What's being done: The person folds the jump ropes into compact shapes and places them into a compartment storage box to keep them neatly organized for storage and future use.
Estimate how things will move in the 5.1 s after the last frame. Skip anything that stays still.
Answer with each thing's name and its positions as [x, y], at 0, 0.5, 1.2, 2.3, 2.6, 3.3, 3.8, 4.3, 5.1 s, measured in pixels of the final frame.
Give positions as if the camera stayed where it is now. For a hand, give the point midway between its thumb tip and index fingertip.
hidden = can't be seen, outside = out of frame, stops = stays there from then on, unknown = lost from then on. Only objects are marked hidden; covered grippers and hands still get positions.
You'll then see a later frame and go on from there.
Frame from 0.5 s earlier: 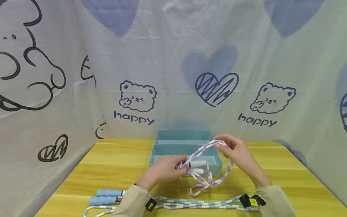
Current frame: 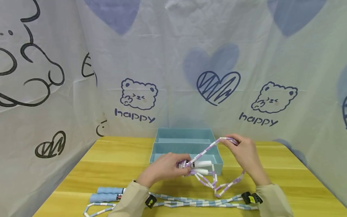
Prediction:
purple and white beaded jump rope: [190, 166] [189, 164] [190, 165] [181, 152] [183, 152] [187, 159] [189, 158] [192, 161] [187, 161]
left hand: [189, 167] [189, 162] [193, 159] [181, 149] [183, 149] [189, 159] [190, 157] [193, 160] [189, 160]
right hand: [218, 138] [223, 143] [219, 148] [200, 176] [194, 178] [192, 155] [196, 146] [201, 150] [223, 148]

